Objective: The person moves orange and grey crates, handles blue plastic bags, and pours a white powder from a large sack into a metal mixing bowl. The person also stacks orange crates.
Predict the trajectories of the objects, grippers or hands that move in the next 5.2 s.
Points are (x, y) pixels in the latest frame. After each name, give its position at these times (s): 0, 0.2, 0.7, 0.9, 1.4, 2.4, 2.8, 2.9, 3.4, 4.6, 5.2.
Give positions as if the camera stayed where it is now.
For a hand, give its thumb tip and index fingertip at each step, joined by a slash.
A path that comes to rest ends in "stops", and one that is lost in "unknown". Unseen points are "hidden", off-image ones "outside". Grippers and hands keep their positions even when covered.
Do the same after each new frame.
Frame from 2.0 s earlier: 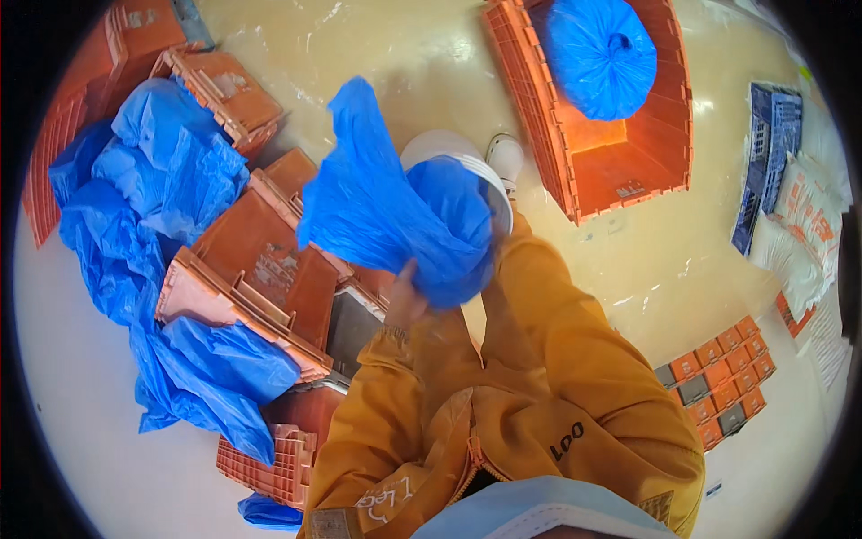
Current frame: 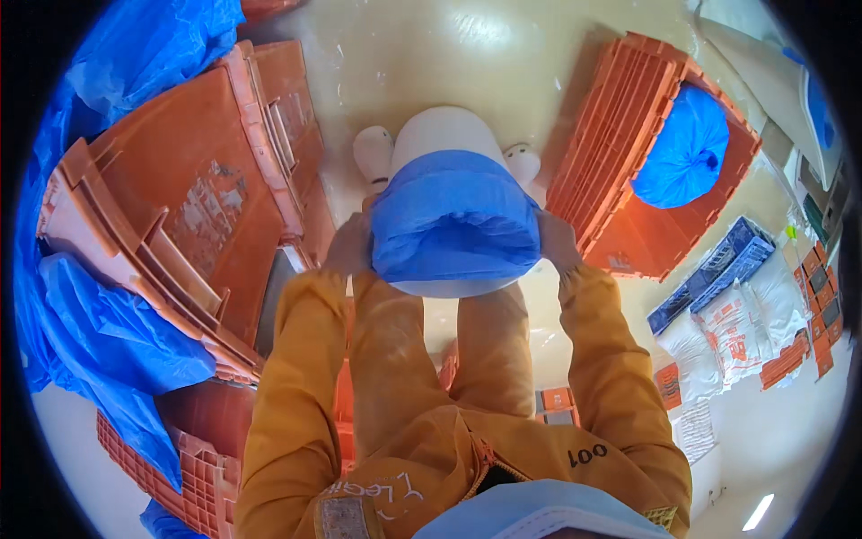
blue plastic liner bag: (454, 222) (453, 223) (459, 126) (431, 39) stops
white bucket: (451, 168) (447, 162) (457, 110) (424, 43) stops
grey plastic crate: hidden hidden hidden hidden hidden (482, 421) (482, 421) (482, 421) (487, 424) (495, 421) (515, 425)
left hand: (384, 234)/(377, 206) (393, 269)/(382, 257) (351, 143)/(351, 131) (341, 152)/(345, 140) (463, 340)/(460, 316) (625, 415)/(628, 404) (653, 348)/(653, 342) (664, 347)/(665, 343) (611, 412)/(611, 407) (555, 426)/(562, 414) (468, 385)/(462, 376)
right hand: (532, 226)/(537, 220) (503, 285)/(515, 278) (503, 165)/(520, 137) (519, 162)/(536, 128) (579, 356)/(581, 342) (559, 412)/(558, 405) (567, 413)/(565, 406) (548, 415)/(544, 409) (475, 424)/(468, 422) (456, 437)/(458, 430) (487, 436)/(484, 427)

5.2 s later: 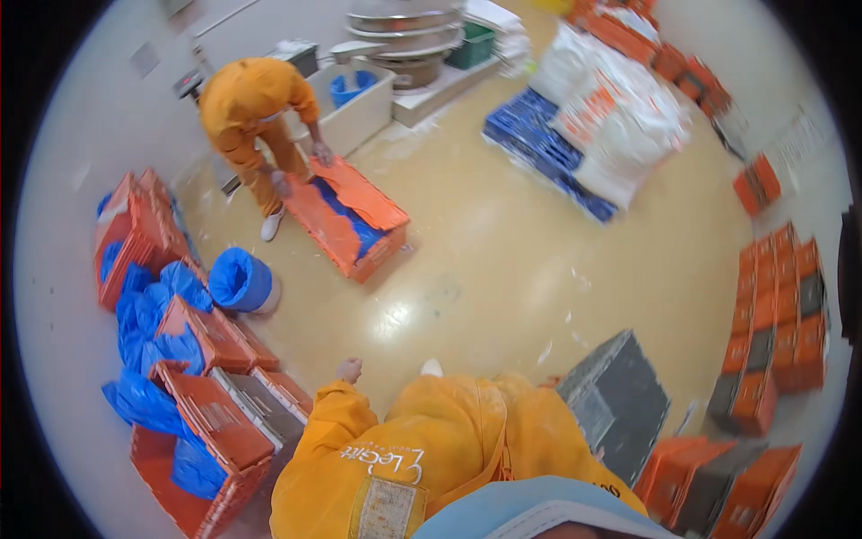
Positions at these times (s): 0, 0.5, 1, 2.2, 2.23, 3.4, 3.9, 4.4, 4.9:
grey plastic crate: (616, 404) (559, 338) (526, 239) (332, 165) (330, 166) (378, 118) stops
left hand: (360, 358)/(362, 363) (358, 359)/(361, 360) (333, 287)/(335, 289) (316, 237)/(296, 228) (314, 240)/(294, 232) (468, 159)/(468, 159) (560, 95)/(558, 97) (619, 117)/(622, 114) (614, 121)/(612, 122)
right hand: (601, 446)/(594, 447) (591, 350)/(581, 352) (531, 199)/(531, 199) (378, 195)/(377, 202) (379, 194)/(379, 201) (576, 218)/(577, 225) (626, 187)/(627, 193) (666, 161)/(664, 160) (672, 167)/(670, 168)

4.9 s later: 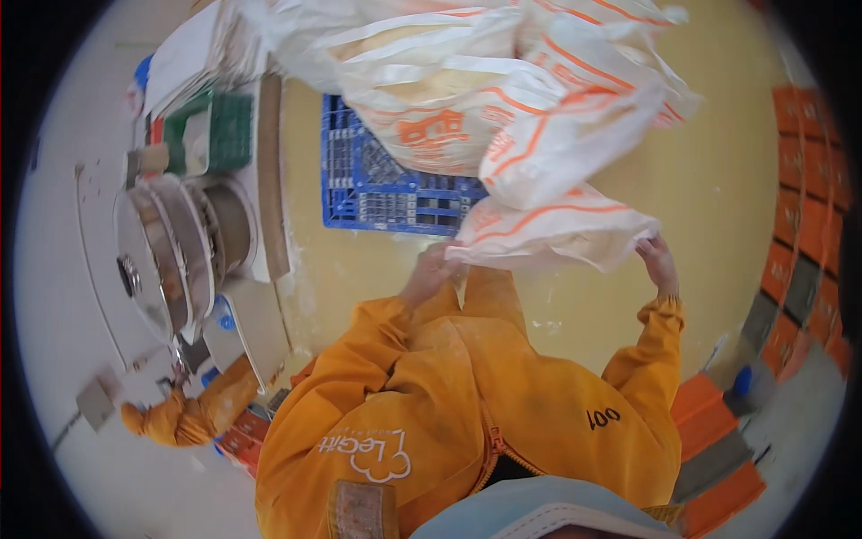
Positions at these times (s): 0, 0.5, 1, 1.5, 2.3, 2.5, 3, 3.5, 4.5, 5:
white flour sack with orange print: (552, 232) (528, 242) (433, 260) (302, 242) (317, 215) (316, 222) (316, 223) (327, 217) (309, 168) (355, 151)
left hand: (459, 261)/(459, 245) (450, 246)/(463, 249) (328, 241)/(342, 251) (228, 272)/(232, 271) (292, 217)/(293, 206) (286, 243)/(285, 233) (287, 242)/(288, 234) (277, 275)/(278, 267) (276, 130)/(276, 127) (318, 218)/(325, 209)
right hand: (643, 236)/(643, 215) (619, 228)/(610, 248) (511, 267)/(503, 291) (317, 219)/(319, 237) (312, 210)/(324, 211) (332, 237)/(329, 214) (302, 238)/(296, 213) (306, 241)/(302, 230) (293, 140)/(296, 136) (306, 88)/(313, 85)

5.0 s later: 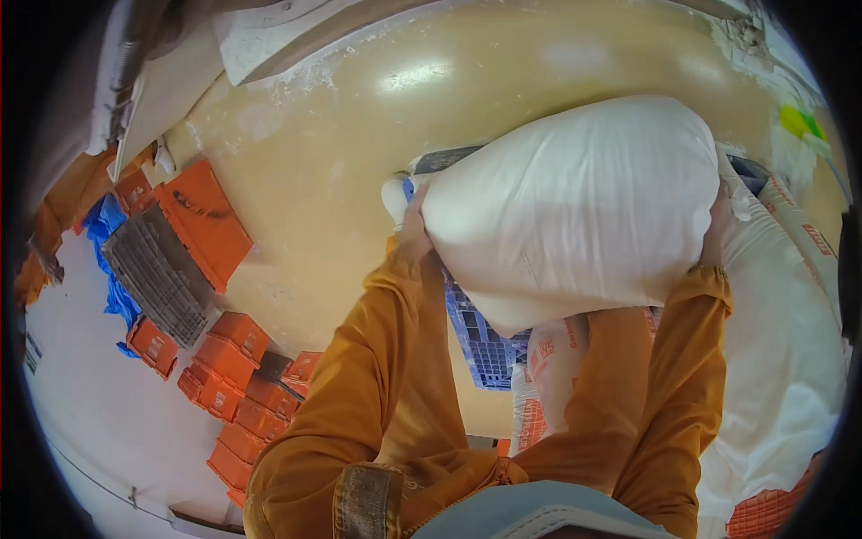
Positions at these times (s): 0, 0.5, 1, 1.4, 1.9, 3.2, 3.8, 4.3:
white flour sack with orange print: (566, 216) (532, 328) hidden hidden hidden hidden hidden hidden
left hand: (422, 187)/(444, 181) (405, 263)/(414, 259) unknown
right hand: (718, 176)/(713, 168) (674, 336)/(679, 317) unknown

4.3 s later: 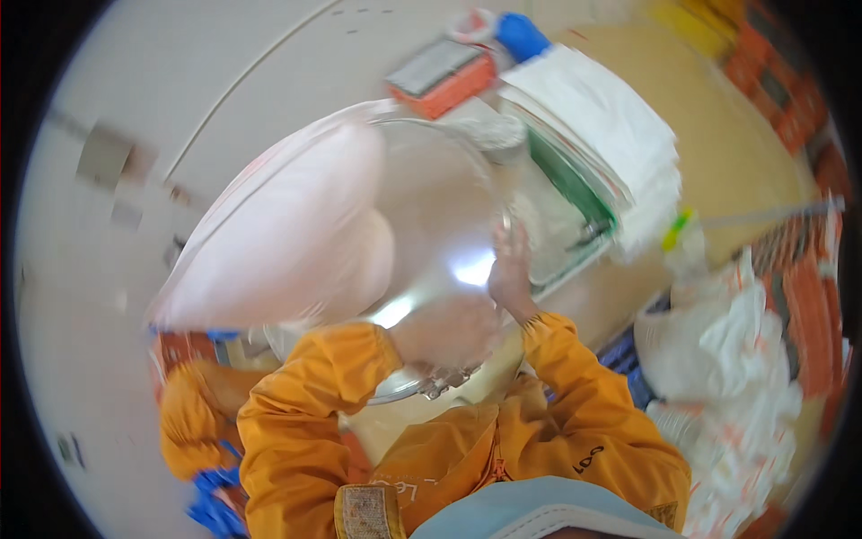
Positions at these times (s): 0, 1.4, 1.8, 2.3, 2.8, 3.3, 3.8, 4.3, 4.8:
white flour sack with orange print: (283, 229) (268, 202) (317, 164) (327, 153) (332, 173) (306, 215) (361, 269) (382, 196) (383, 223)
left hand: (477, 339)/(478, 328) (305, 263)/(279, 260) (370, 292)/(345, 273) (351, 226)/(339, 218) (349, 294)/(326, 276) (338, 295)/(308, 280) (316, 277)/(291, 258) (344, 256)/(337, 237) (341, 292)/(323, 261)
right hand: (496, 259)/(500, 226) (175, 141)/(198, 93) (223, 81)/(250, 48) (286, 48)/(313, 24) (284, 76)/(312, 49) (339, 234)/(346, 221) (392, 407)/(404, 412) (391, 122)/(399, 109) (618, 226)/(620, 221)

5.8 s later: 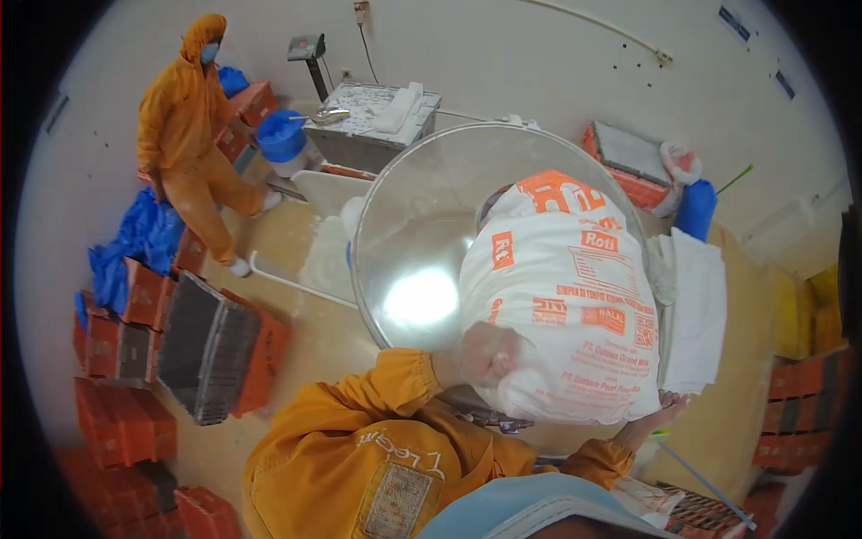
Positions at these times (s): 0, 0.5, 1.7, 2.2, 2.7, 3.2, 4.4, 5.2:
white flour sack with orange print: (566, 296) (430, 261) (596, 326) (615, 316) (624, 242) (656, 183) (678, 228) (625, 90)
left hand: (514, 357)/(508, 357) (349, 250)/(360, 258) (421, 339)/(422, 370) (612, 334)/(587, 360) outside/(391, 41) outside unknown
right hand: (686, 395)/(674, 399) (511, 139)/(517, 160) (657, 349)/(653, 361) (678, 369)/(673, 386) (806, 228)/(796, 258) (807, 167)/(812, 179) (785, 287)/(796, 266) unknown

